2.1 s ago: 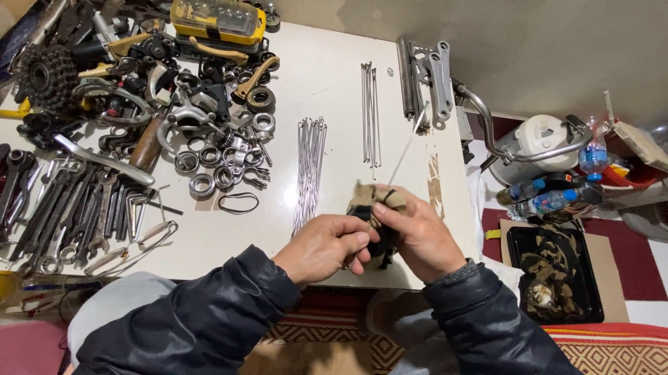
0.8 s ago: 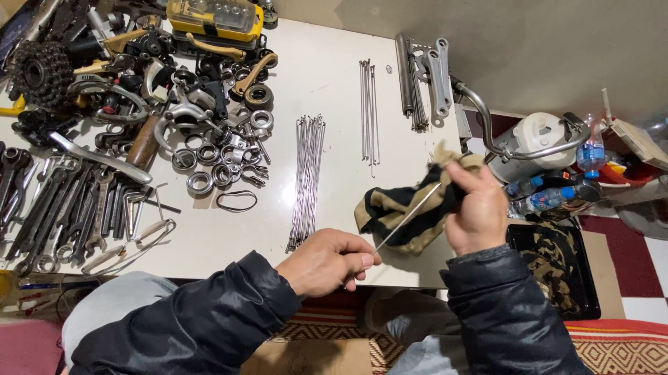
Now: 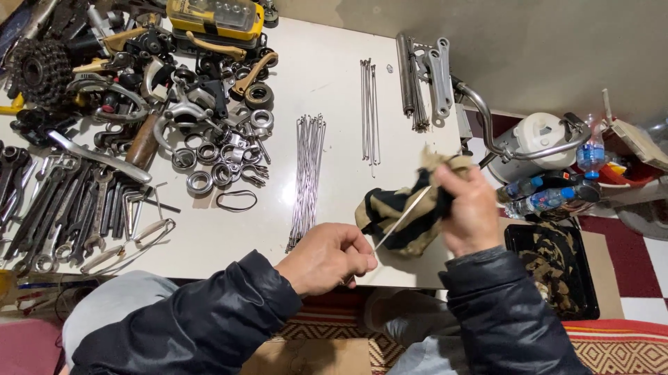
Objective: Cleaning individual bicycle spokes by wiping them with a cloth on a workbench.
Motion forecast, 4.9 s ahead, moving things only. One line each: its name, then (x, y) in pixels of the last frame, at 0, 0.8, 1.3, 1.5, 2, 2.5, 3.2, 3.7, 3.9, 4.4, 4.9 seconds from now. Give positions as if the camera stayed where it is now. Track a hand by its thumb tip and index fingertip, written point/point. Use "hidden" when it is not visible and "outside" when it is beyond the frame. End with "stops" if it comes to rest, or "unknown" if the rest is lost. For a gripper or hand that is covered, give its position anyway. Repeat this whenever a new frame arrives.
thin silver bicycle spoke: (403, 217) (382, 160) (379, 158) (381, 148) (420, 155) (438, 216) (445, 204) (450, 198) (440, 219) (440, 220) (432, 222)
tan and black striped cloth: (412, 208) (383, 232) (410, 212) (417, 202) (386, 202) (443, 188) (448, 164) (441, 183) (443, 171) (442, 185) (445, 180)
left hand: (369, 263)/(369, 259) (361, 224)/(355, 221) (358, 218)/(353, 215) (362, 215)/(357, 212) (377, 220)/(377, 219) (399, 254)/(402, 254) (402, 244)/(411, 245) (397, 254)/(403, 251) (396, 264)/(405, 270) (403, 268)/(394, 270) (406, 275)/(393, 269)
right hand: (441, 164)/(446, 157) (386, 245)/(370, 206) (439, 202)/(440, 192) (440, 197)/(438, 185) (401, 200)/(387, 200) (496, 166)/(489, 164) (544, 126)/(532, 119) (500, 153)/(488, 140) (528, 143)/(513, 128) (520, 148)/(511, 137) (509, 148)/(500, 142)

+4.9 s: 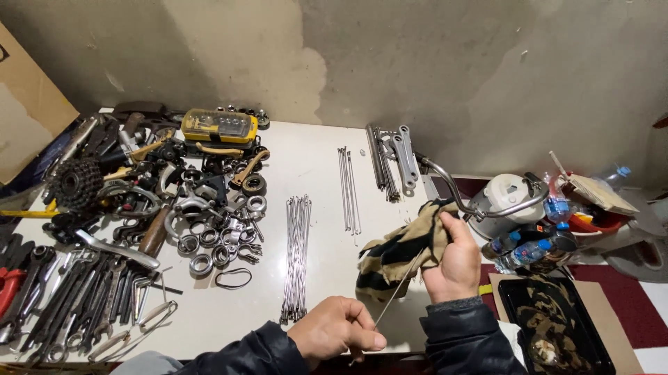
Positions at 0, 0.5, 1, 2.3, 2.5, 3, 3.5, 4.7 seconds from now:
thin silver bicycle spoke: (397, 290) (366, 243) (361, 250) (393, 293) (390, 291) (390, 297) (383, 302) (379, 312)
tan and black striped cloth: (405, 250) (390, 265) (373, 278) (407, 260) (405, 262) (403, 262) (403, 262) (396, 264)
left hand: (378, 343)/(366, 338) (359, 299)/(361, 294) (353, 298)/(355, 294) (356, 340)/(370, 345) (359, 338)/(353, 340) (358, 340)/(369, 348) (362, 347)/(353, 343) (361, 337)/(372, 343)
right hand: (450, 218)/(442, 214) (405, 242)/(402, 234) (359, 290)/(358, 285) (445, 240)/(444, 230) (447, 240)/(448, 226) (449, 241)/(448, 226) (447, 243)/(447, 227) (433, 247)/(436, 228)

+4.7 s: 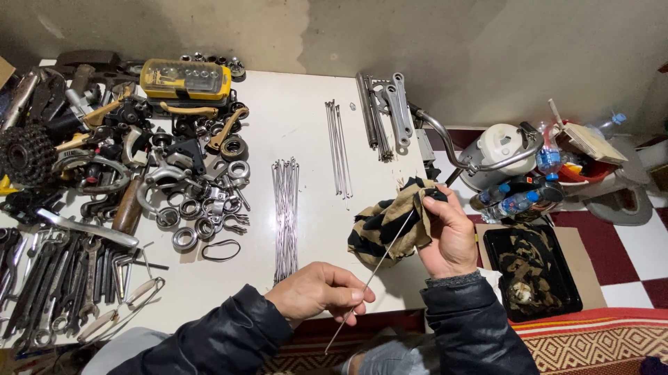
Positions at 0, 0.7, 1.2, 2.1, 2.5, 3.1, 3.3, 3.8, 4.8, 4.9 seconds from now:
thin silver bicycle spoke: (376, 271) (369, 273) (371, 270) (368, 272) (369, 273) (365, 276) (368, 278) (363, 277) (367, 274) (375, 267)
left hand: (359, 296)/(369, 299) (361, 294)/(368, 299) (364, 300)/(356, 299) (364, 297)/(359, 297) (361, 293)/(369, 296) (365, 305)/(351, 300) (364, 292)/(376, 298) (365, 299)/(351, 298) (363, 298)/(366, 310) (360, 300)/(372, 312)
right hand: (431, 205)/(434, 185) (424, 207)/(428, 187) (423, 206)/(425, 189) (424, 201)/(422, 189) (425, 199)/(415, 186) (419, 204)/(421, 187) (419, 205)/(423, 188) (416, 205)/(423, 187) (418, 204)/(427, 186) (425, 200)/(432, 184)

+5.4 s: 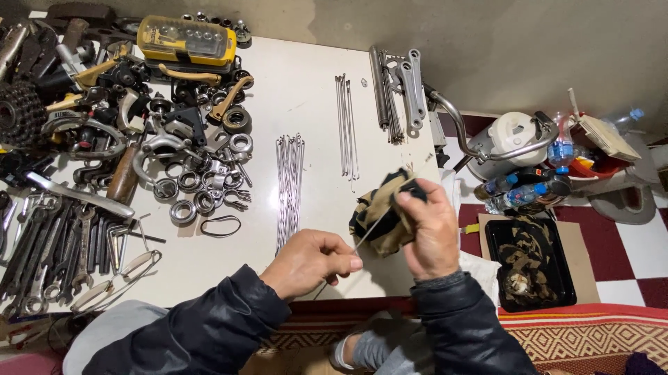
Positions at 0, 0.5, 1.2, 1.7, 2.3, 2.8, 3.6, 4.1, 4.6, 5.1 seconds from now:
thin silver bicycle spoke: (373, 229) (398, 222) (376, 214) (378, 211) (389, 221) (368, 216) (383, 212) (373, 199) (384, 216) (385, 223)
tan and black striped cloth: (386, 214) (406, 208) (381, 215) (380, 215) (402, 206) (377, 216) (393, 206) (359, 227) (395, 204) (394, 205)
left hand: (356, 263)/(354, 260) (356, 266)/(362, 272) (344, 246)/(352, 249) (344, 243)/(347, 242) (349, 249)/(353, 254) (346, 245)/(345, 240) (346, 247)/(348, 245) (342, 239)/(338, 232) (346, 249)/(355, 248) (348, 255)/(357, 257)
right hand: (402, 195)/(417, 180) (451, 178)/(466, 162) (384, 199)/(401, 173) (385, 207)/(399, 182) (444, 180)/(457, 158) (387, 200)/(399, 173) (423, 176)/(437, 156) (354, 219)/(368, 189) (431, 176)/(441, 154) (438, 177)/(447, 155)

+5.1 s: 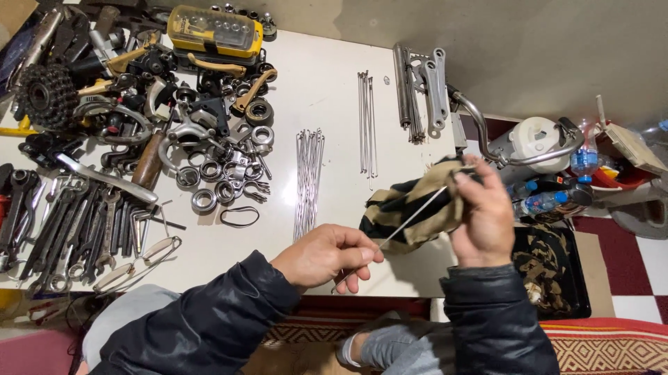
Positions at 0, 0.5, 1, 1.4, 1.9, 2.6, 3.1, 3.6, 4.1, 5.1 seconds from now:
thin silver bicycle spoke: (405, 224) (381, 210) (395, 231) (384, 236) (376, 213) (394, 264) (407, 249) (419, 192) (413, 216) (416, 218)
tan and black striped cloth: (414, 206) (379, 229) (403, 212) (396, 217) (396, 221) (373, 239) (379, 254) (375, 222) (412, 211) (426, 206)
left hand: (367, 253)/(376, 256) (361, 245)/(359, 239) (375, 273)/(370, 267) (371, 274)/(366, 265) (374, 254)/(365, 249) (344, 207)/(355, 175) (338, 222)/(346, 214) (361, 232)/(371, 234) (354, 260)/(357, 263) (357, 255)/(362, 257)
right hand: (461, 180)/(472, 158) (376, 222)/(386, 188) (430, 189)/(441, 170) (412, 195)/(419, 171) (414, 195)/(415, 180) (388, 232)/(379, 211) (395, 231)/(382, 216) (400, 208)/(388, 190) (471, 176)/(472, 167) (489, 174)/(494, 164)

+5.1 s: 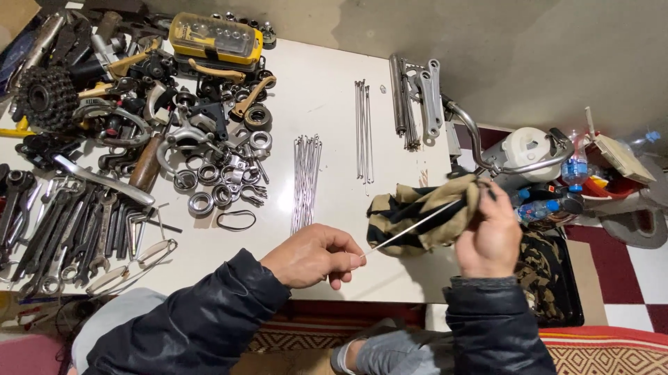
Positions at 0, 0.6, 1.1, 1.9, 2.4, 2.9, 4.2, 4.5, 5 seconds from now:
thin silver bicycle spoke: (413, 227) (411, 222) (394, 206) (408, 191) (417, 225) (401, 213) (415, 228) (422, 198) (430, 196)
tan and black striped cloth: (423, 216) (421, 218) (370, 238) (373, 239) (439, 219) (398, 227) (439, 221) (386, 237) (396, 233)
left hand: (355, 263)/(360, 265) (353, 255)/(358, 258) (349, 243)/(351, 244) (354, 238)/(361, 244) (359, 260)/(363, 265) (359, 253)/(356, 249) (359, 262)/(366, 258) (361, 238)/(357, 231) (361, 251)/(362, 247)
right hand: (484, 186)/(489, 176) (481, 184)/(486, 181) (373, 226)/(382, 216) (379, 219)/(383, 202) (483, 183)/(492, 177) (409, 197)/(415, 184) (484, 185)/(489, 179) (397, 216)/(403, 202) (410, 211)/(417, 197)

